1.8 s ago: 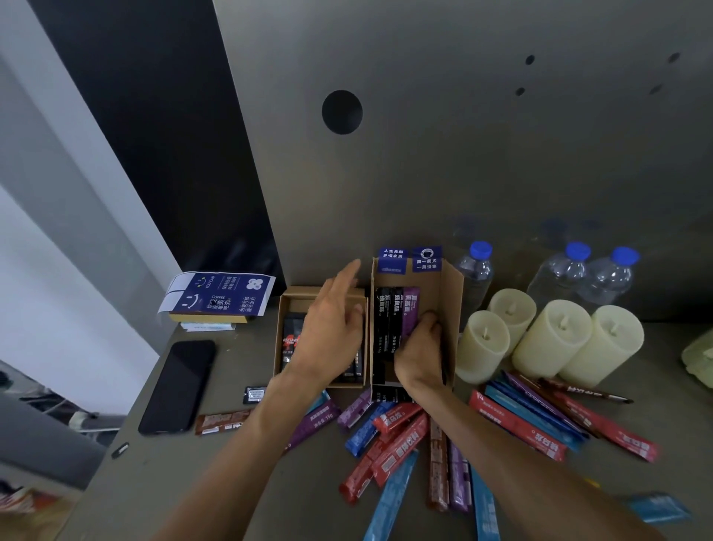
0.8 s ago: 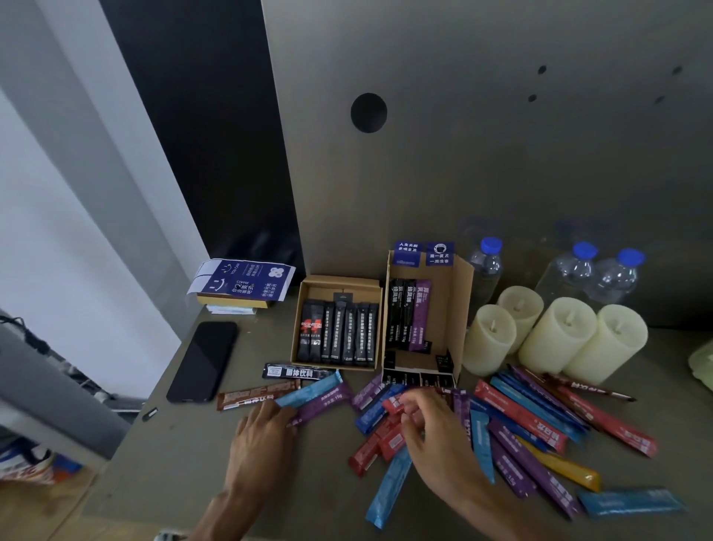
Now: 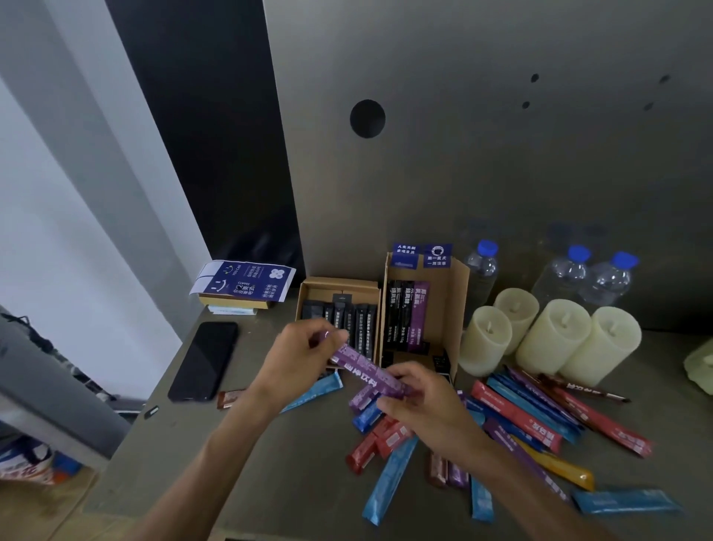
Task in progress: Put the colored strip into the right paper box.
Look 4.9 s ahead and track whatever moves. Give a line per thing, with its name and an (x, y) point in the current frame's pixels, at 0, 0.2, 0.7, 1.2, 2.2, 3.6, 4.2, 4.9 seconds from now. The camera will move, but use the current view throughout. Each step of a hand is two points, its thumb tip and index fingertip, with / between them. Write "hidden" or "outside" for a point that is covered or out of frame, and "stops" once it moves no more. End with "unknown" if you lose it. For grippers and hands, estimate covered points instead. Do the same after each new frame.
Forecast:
purple stick sachet: (363, 367) (375, 358) (391, 339) (415, 320) (438, 311) (438, 318) stops
red stick sachet: (393, 438) (393, 438) (393, 438) (393, 438) (393, 438) (408, 423) (404, 402) (424, 368)
left hand: (345, 330)/(341, 349) (347, 310)/(355, 336) (379, 312)/(381, 326) (418, 345)/(424, 343) (432, 326)/(430, 317) (412, 430)/(398, 404) (404, 396)/(407, 403) (425, 366)/(428, 365)
right hand: (378, 398)/(378, 381) (396, 377)/(385, 381) (414, 375)/(405, 377) (458, 368)/(454, 369) (457, 367)/(451, 367) (444, 418)/(438, 417) (425, 418)/(417, 402) (422, 406)/(416, 408)

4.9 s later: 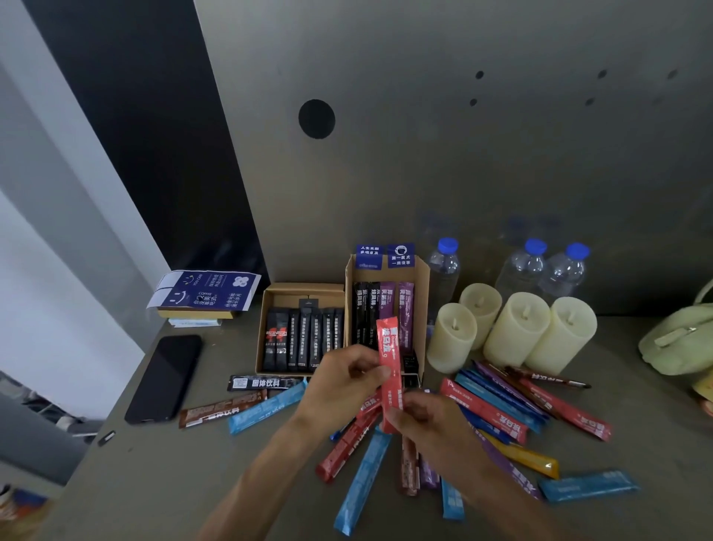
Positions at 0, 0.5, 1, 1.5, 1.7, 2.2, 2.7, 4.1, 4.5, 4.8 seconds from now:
red stick sachet: (390, 370) (388, 321) (397, 310) stops
light blue stick sachet: (362, 482) (362, 482) (362, 482) (362, 482) (362, 482) (362, 482) (374, 460) (376, 353) (363, 324) (361, 320)
left hand: (387, 370)/(390, 369) (387, 327)/(390, 329) (392, 324)/(393, 317) (388, 321)/(390, 321) (388, 324)/(390, 323) (392, 360)/(393, 364) (367, 483)/(356, 457) (346, 352)/(350, 343) (342, 344)/(360, 332) (343, 343)/(358, 330)
right hand: (386, 411)/(380, 413) (412, 383)/(417, 382) (413, 372)/(420, 376) (411, 373)/(419, 377) (414, 374)/(420, 380) (432, 399)/(432, 404) (407, 445)/(407, 444) (382, 381)/(380, 384) (369, 348)/(366, 340) (368, 338)/(365, 335)

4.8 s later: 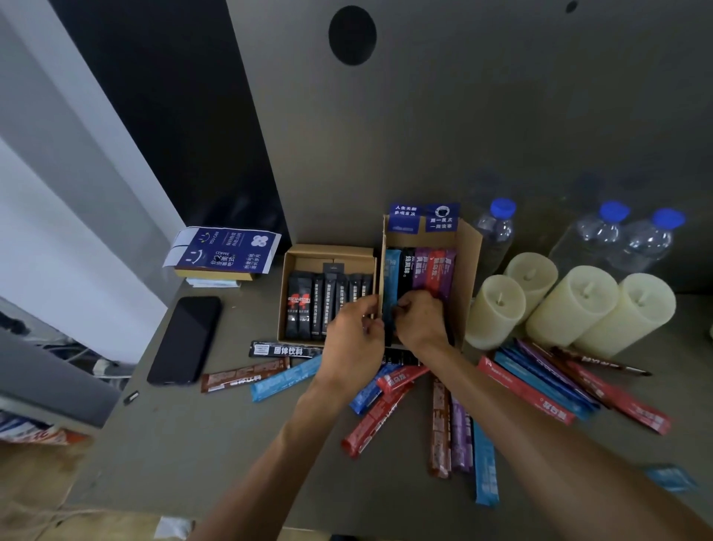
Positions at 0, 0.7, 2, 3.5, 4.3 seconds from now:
light blue stick sachet: (286, 378) (286, 378) (320, 376) (408, 289) (406, 286)
left hand: (374, 317)/(392, 302) (341, 343)/(357, 331) (243, 342)/(297, 372) (378, 317)/(382, 313) (376, 318)/(380, 310)
right hand: (399, 308)/(396, 304) (395, 309)/(396, 313) (336, 414)/(333, 416) (416, 313)/(416, 308) (412, 309)/(418, 296)

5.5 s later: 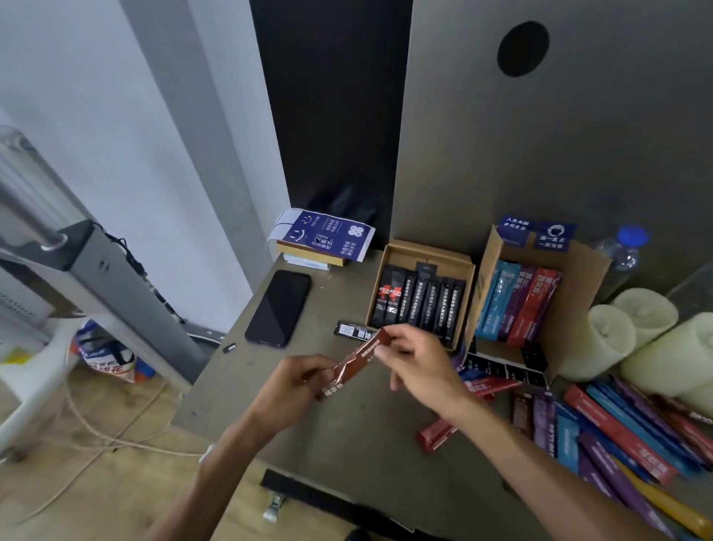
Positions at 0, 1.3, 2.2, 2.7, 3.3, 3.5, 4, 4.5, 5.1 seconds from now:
brown stick sachet: (353, 364) (476, 342) (520, 297) (520, 292) (523, 298) stops
purple stick sachet: (446, 374) (446, 374) (446, 374) (446, 374) (446, 374) (441, 376) (441, 386) (481, 362) (501, 347)
left hand: (327, 375)/(343, 377) (483, 323)/(480, 328) (491, 289)/(510, 233) (490, 289)/(509, 233) (440, 377)/(439, 371) (426, 387)/(428, 382) (414, 362)/(418, 370) (452, 348)/(459, 359) (500, 362)/(499, 367)
right hand: (377, 350)/(376, 336) (481, 364)/(478, 360) (507, 320)/(518, 306) (502, 324)/(517, 306) (501, 388)/(499, 385) (495, 408)/(493, 402) (450, 420)/(457, 376) (479, 414)/(468, 423) (499, 402)/(496, 406)

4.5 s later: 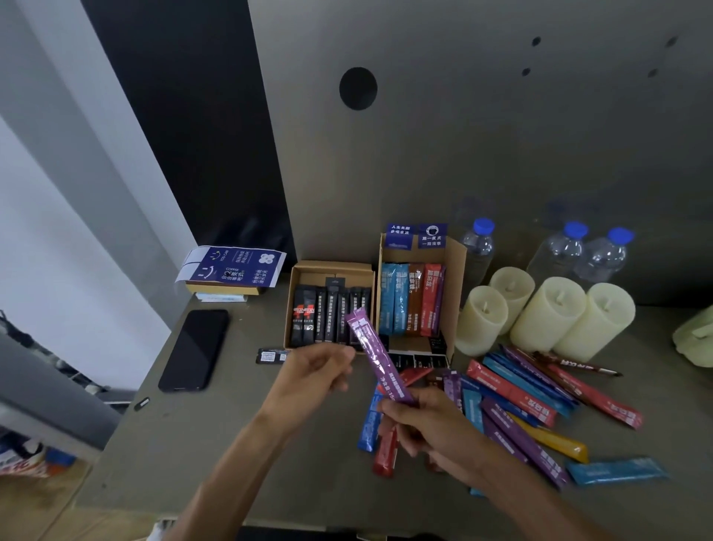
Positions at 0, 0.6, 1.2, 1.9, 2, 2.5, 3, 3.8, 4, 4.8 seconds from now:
purple stick sachet: (379, 357) (391, 340) (432, 300) stops
red stick sachet: (387, 451) (387, 451) (387, 451) (387, 451) (387, 451) (387, 451) (404, 422) (391, 380) (403, 373) (420, 299)
left hand: (349, 350)/(358, 359) (393, 353)/(393, 358) (431, 315)/(429, 309) (429, 307)/(428, 301) (433, 307)/(428, 303) (404, 403)/(403, 409) (388, 428)/(383, 425) (400, 386)/(398, 386) (406, 373)/(410, 381) (420, 317)/(429, 316)
right hand: (382, 405)/(376, 416) (399, 389)/(395, 394) (460, 350)/(455, 350) (456, 348)/(451, 347) (457, 349)/(453, 346) (463, 391)/(460, 393) (432, 413)/(429, 406) (435, 392)/(426, 387) (424, 408)/(417, 405) (441, 361)/(452, 345)

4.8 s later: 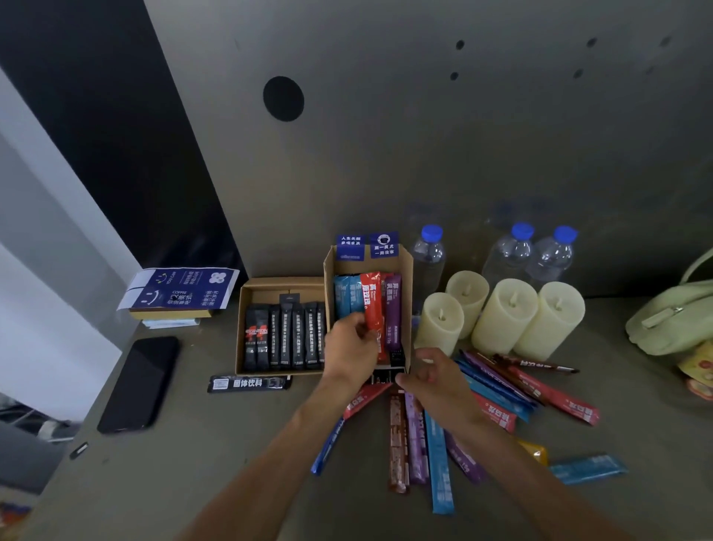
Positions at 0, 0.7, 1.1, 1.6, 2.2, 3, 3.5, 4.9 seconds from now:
red stick sachet: (368, 397) (368, 397) (368, 397) (364, 396) (356, 383) (358, 361) (350, 365) (341, 307)
left hand: (373, 331)/(382, 330) (371, 323)/(370, 318) (380, 333)/(382, 335) (352, 423)/(345, 406) (323, 367)/(329, 368) (309, 329)/(323, 330) (328, 320)/(339, 328) (325, 317)/(327, 318)
right hand: (396, 377)/(407, 358) (397, 371)/(403, 357) (400, 375)/(404, 362) (408, 371)/(406, 367) (375, 404)/(374, 387) (377, 398)/(359, 403) (356, 398)/(356, 404) (343, 327)/(348, 323)

